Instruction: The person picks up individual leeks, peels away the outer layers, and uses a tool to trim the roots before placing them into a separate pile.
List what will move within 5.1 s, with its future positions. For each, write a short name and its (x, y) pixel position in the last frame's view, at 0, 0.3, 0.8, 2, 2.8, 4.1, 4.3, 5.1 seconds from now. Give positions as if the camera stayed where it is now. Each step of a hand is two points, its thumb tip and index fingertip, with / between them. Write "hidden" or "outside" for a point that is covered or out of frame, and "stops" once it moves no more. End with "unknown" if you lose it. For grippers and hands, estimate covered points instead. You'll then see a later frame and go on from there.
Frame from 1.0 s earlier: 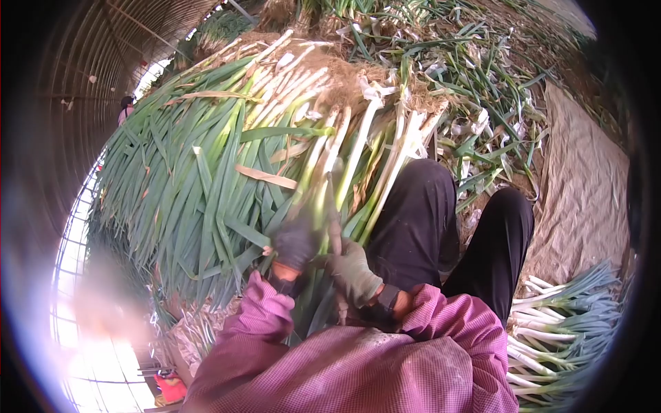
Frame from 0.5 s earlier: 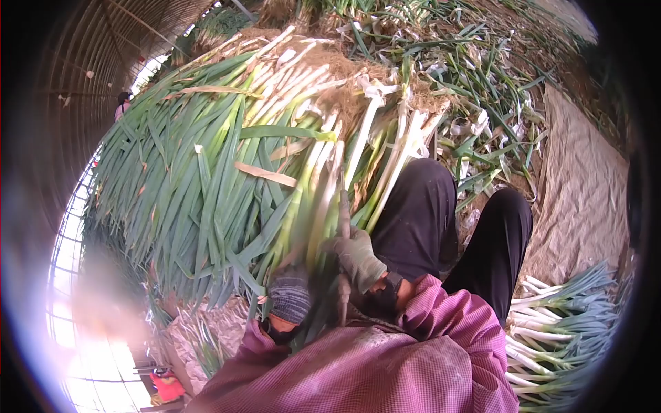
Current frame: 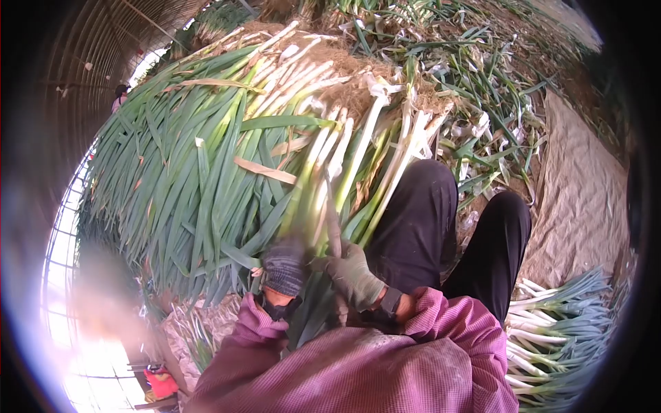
trimming knife: (333, 222) (340, 223) (344, 215) (324, 242) (345, 224) (341, 221) stops
long white-stemmed leek: (324, 188) (325, 189) (315, 221) (371, 180) stops
long white-stemmed leek: (314, 180) (315, 177) (309, 194) (317, 178) (337, 167) (313, 216) (316, 213) (380, 188)
long white-stemmed leek: (306, 172) (305, 176) (307, 173) (307, 174) (318, 164) (308, 182) (309, 178) (310, 170)
left hand: (309, 254)/(302, 237) (305, 263)/(298, 237) (309, 303)/(302, 294) (298, 207)/(287, 194) (325, 206)/(316, 194) (291, 260)/(302, 255) (295, 261)/(307, 258) (316, 223)/(309, 209)
right hand: (313, 259)/(321, 247) (320, 254)/(325, 244) (326, 245)/(331, 236) (313, 274)/(315, 264) (326, 250)/(331, 244) (321, 249)/(326, 241) (325, 253)/(331, 245) (325, 254)/(328, 244)

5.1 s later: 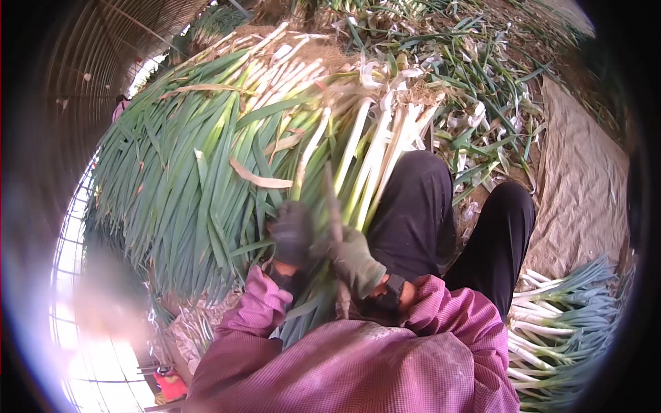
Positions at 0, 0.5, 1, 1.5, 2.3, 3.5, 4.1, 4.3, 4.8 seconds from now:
trimming knife: (335, 212) (318, 230) (322, 224) (325, 221) (318, 223) (301, 225) (300, 234) (310, 224) (340, 198)
long white-stemmed leek: (303, 167) (301, 180) (311, 157) (310, 161) (301, 184) (292, 184) (288, 186) (293, 164) (319, 170)
left hand: (311, 219)/(304, 205) (301, 231)/(291, 218) (310, 183)/(296, 171) (308, 193)/(294, 183) (306, 243)/(296, 226) (299, 232)/(297, 228) (299, 234)/(295, 233) (300, 204)/(295, 206) (305, 244)/(299, 225)
right hand: (316, 247)/(321, 238) (309, 261)/(316, 255) (312, 259)/(316, 251) (311, 251)/(316, 241) (307, 251)/(313, 244) (291, 252)/(296, 246) (294, 268)/(299, 259) (300, 257)/(304, 247) (325, 225)/(327, 219)

